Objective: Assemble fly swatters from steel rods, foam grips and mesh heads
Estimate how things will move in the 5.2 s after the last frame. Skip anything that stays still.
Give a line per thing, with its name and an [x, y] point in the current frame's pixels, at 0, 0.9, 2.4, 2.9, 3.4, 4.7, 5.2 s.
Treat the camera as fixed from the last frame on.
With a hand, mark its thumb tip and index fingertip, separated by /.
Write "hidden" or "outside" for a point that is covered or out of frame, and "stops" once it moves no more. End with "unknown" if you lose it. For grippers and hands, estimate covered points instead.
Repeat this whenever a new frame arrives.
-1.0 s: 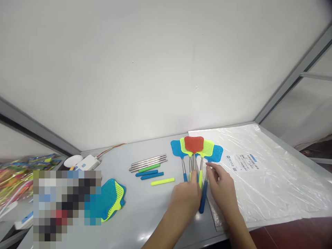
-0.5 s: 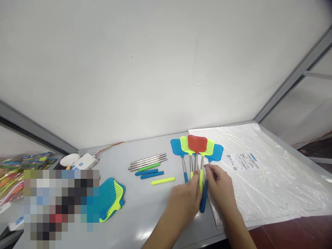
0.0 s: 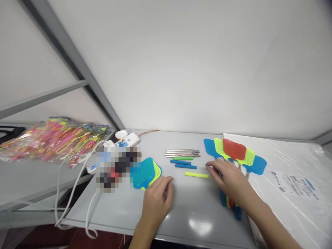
telescopic steel rod: [182, 150] [180, 147] [223, 174] [224, 179] [223, 185] [201, 197] [175, 206]
blue foam grip: [186, 167] [186, 167] hidden hidden [194, 186] [185, 198] [169, 207]
left hand: [173, 186]/[176, 181] [191, 190]/[191, 181] [195, 172]/[196, 172] [197, 166]/[198, 167] [194, 188]/[196, 186] [185, 204]/[183, 203] [171, 213]/[168, 219]
right hand: [209, 168]/[207, 167] [183, 146]/[185, 148] [228, 179]/[226, 175] [230, 182]/[227, 177] [231, 191]/[226, 183] [206, 197]/[207, 200] [179, 207]/[183, 210]

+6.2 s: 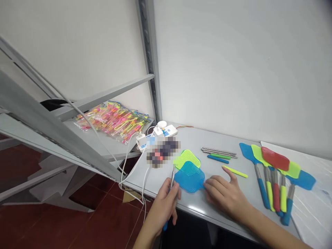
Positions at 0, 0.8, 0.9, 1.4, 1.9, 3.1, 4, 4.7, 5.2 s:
telescopic steel rod: [172, 182] [264, 192] [270, 194] [284, 189] [271, 183] [269, 187] [316, 189] outside outside
blue foam grip: [166, 223] [259, 207] [264, 207] hidden hidden hidden hidden hidden hidden
blue mesh swatter head: [190, 177] [288, 211] [295, 207] [328, 178] [308, 171] [314, 167] outside outside outside
left hand: [178, 182]/[179, 190] [289, 214]/[271, 208] [288, 208]/[272, 211] [288, 192]/[281, 204] [274, 184]/[270, 197] [263, 191]/[255, 203] [253, 196]/[242, 206] [242, 201]/[230, 210] [248, 189]/[243, 201]
right hand: [208, 188]/[205, 188] [307, 210]/[280, 198] [315, 200]/[292, 194] outside/[321, 192] [312, 175]/[298, 183] [280, 175]/[271, 184] outside/[314, 185] outside outside/[331, 196]

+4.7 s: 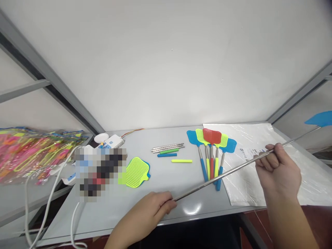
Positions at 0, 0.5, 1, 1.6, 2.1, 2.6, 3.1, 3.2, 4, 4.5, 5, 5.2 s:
telescopic steel rod: [244, 165] [244, 153] [228, 164] [219, 165] [205, 170] [208, 171] [204, 168] [205, 168] [197, 168] [192, 162] [199, 148] [198, 148]
blue foam grip: hidden hidden hidden hidden hidden hidden hidden hidden [180, 182] [193, 172] [203, 156] [203, 156]
blue mesh swatter head: [322, 120] [327, 106] outside outside [276, 143] [255, 139] [246, 141] [246, 140] [248, 138] [209, 134] [205, 129] [201, 130]
left hand: [175, 201]/[168, 215] [180, 186]/[179, 199] [157, 190]/[156, 195] [141, 185]/[140, 182] [172, 184]/[173, 189] [196, 184]/[195, 197] [191, 178]/[191, 190] [192, 177]/[192, 189] [183, 181]/[183, 191] [195, 171]/[197, 176] [205, 155]/[202, 159] [206, 155]/[203, 158]
right hand: [277, 144]/[271, 147] [236, 151]/[233, 163] [269, 144]/[259, 151] [284, 146]/[274, 153] [255, 151]/[240, 154] [240, 149]/[233, 154] [252, 136]/[248, 136] [253, 136]/[250, 135] [252, 135]/[246, 136] [223, 146]/[215, 143] [228, 154]/[224, 154] [223, 155]/[219, 156]

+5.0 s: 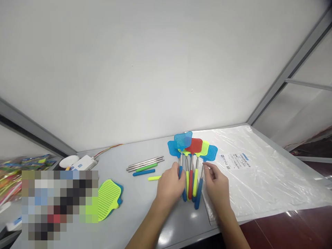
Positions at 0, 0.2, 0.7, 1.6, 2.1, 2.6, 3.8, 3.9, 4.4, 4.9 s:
blue foam grip: [181, 172] [182, 171] [185, 174] hidden hidden [185, 185] stops
blue mesh swatter head: [183, 140] [180, 141] [184, 145] [184, 149] stops
telescopic steel rod: hidden [145, 162] [145, 162] [145, 162] [143, 166] [147, 154] [178, 215] [178, 229] outside [81, 236]
neon yellow foam grip: [155, 178] [155, 178] [155, 178] [155, 178] [155, 178] [155, 178] [155, 219] [155, 233] outside outside
neon yellow mesh swatter head: [106, 199] [106, 199] [106, 199] [106, 199] [106, 199] [106, 199] [106, 199] [106, 199] [106, 199] [104, 207]
left hand: [182, 170]/[179, 175] [185, 170]/[182, 174] [188, 169]/[185, 177] [136, 201]/[138, 211] [150, 213]/[148, 220] [149, 210]/[149, 213] [149, 223]/[153, 224] [148, 238]/[153, 235] outside outside
right hand: [205, 167]/[202, 166] [201, 169]/[198, 169] [198, 170]/[196, 171] [165, 177]/[165, 176] [145, 164]/[147, 165] [148, 157]/[150, 154] [179, 218]/[170, 215] [166, 235]/[159, 234] outside [88, 243]/[77, 213]

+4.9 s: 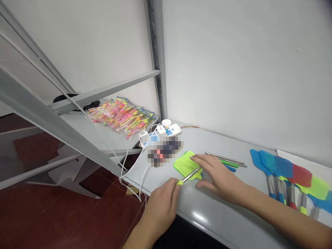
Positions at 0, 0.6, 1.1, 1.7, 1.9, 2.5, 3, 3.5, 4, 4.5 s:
telescopic steel rod: [189, 176] [178, 165] [220, 198] outside [262, 248] [262, 248] outside [256, 242] [253, 235] [260, 242]
neon yellow foam grip: [179, 183] [178, 184] [201, 207] [223, 235] [222, 233] [224, 233] [224, 234] [220, 230] [219, 224] [224, 228]
neon yellow mesh swatter head: [187, 165] [188, 164] [285, 170] [331, 237] [311, 223] [327, 234] [311, 223] [299, 216] [286, 210] [285, 210]
left hand: [178, 187]/[181, 191] [181, 176]/[182, 179] [206, 207]/[204, 216] [226, 242]/[238, 237] [222, 237]/[235, 233] [224, 238]/[235, 235] [225, 239]/[237, 237] [219, 234]/[230, 228] [219, 230]/[228, 222] [225, 237]/[232, 227]
right hand: [196, 184]/[191, 159] [211, 173]/[200, 168] [301, 192]/[296, 192] outside outside outside [304, 247]/outside [291, 236]/[290, 243] [286, 229]/[284, 233] [285, 229]/[282, 235]

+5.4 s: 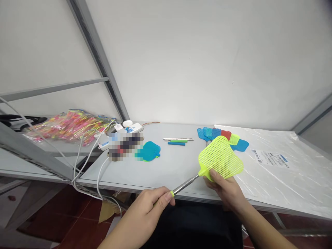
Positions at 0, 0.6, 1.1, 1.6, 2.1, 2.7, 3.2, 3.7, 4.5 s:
telescopic steel rod: [184, 185] [187, 184] [189, 192] [193, 192] [191, 179] [213, 171] [211, 177] [209, 182] [208, 175]
neon yellow foam grip: [171, 194] [175, 195] [175, 204] [176, 204] [174, 190] hidden hidden [180, 225] [175, 223]
neon yellow mesh swatter head: [220, 159] [220, 157] [228, 160] [240, 159] [237, 151] [236, 149] [223, 152] [226, 153] [227, 146]
left hand: [171, 193]/[173, 207] [176, 189]/[179, 209] [173, 196]/[173, 220] [174, 196]/[174, 222] [176, 182]/[174, 204] [215, 172]/[218, 186] [208, 178]/[206, 193] [206, 182]/[205, 199] [207, 178]/[206, 194]
right hand: [210, 170]/[208, 178] [207, 170]/[208, 177] [215, 174]/[211, 175] [225, 170]/[227, 169] [225, 158]/[229, 162] [225, 159]/[222, 161] [213, 159]/[213, 164] [217, 158]/[215, 157] [222, 147]/[219, 143]

